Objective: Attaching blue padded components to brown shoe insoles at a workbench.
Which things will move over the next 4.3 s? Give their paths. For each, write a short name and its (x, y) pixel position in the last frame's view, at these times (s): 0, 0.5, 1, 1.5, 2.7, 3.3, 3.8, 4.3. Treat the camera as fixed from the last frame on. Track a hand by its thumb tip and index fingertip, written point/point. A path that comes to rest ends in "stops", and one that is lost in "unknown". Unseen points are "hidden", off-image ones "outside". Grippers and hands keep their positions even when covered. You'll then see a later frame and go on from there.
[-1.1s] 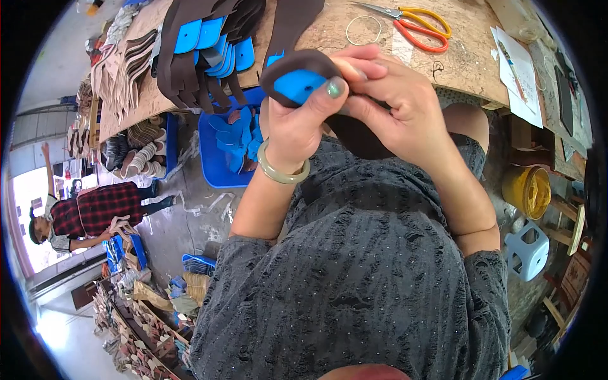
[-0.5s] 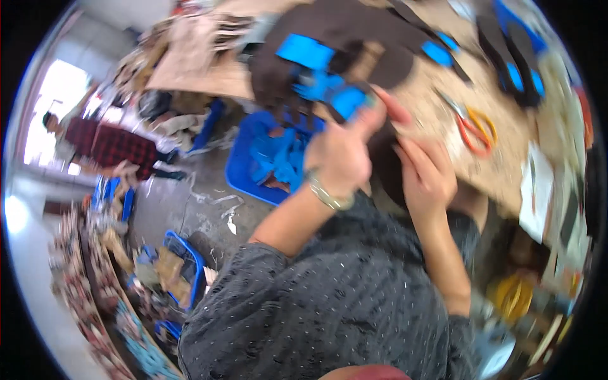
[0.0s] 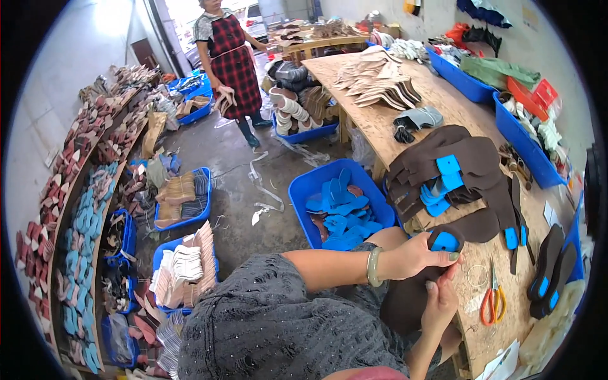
brown insole with blue heel pad: (418, 285) (419, 280) (422, 285) (426, 294) (435, 273) (436, 269) (441, 272) (442, 276)
left hand: (456, 257)/(458, 258) (462, 251)/(463, 254) (466, 263)/(467, 264) (469, 261)/(466, 284) (469, 216)/(472, 258) (470, 227)/(469, 255) (469, 230)/(471, 246) (470, 237)/(472, 251)
right hand: (431, 283)/(437, 283) (433, 274)/(435, 280) (425, 293)/(425, 297) (494, 278)/(485, 250) (480, 238)/(468, 224) (478, 248)/(471, 235) (469, 246)/(473, 234) (470, 251)/(470, 232)

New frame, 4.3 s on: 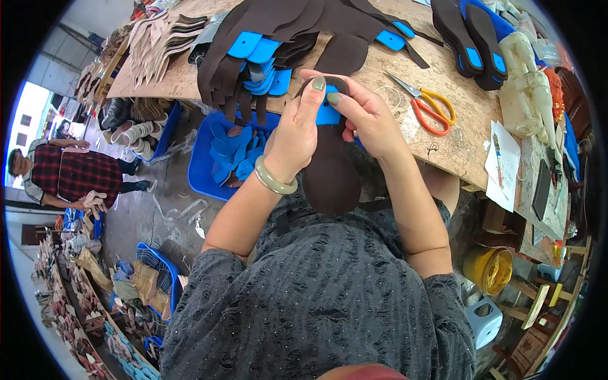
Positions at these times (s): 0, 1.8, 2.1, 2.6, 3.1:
brown insole with blue heel pad: (330, 144) (304, 60) (320, 74) (338, 104) (341, 113)
left hand: (315, 81)/(340, 89) (294, 64)/(330, 43) (283, 75)/(344, 56) (332, 83)/(336, 62) (292, 72)/(363, 76)
right hand: (332, 93)/(316, 76) (356, 115)/(342, 121) (349, 122)/(333, 130) (335, 132)/(327, 124) (343, 139)/(324, 127)

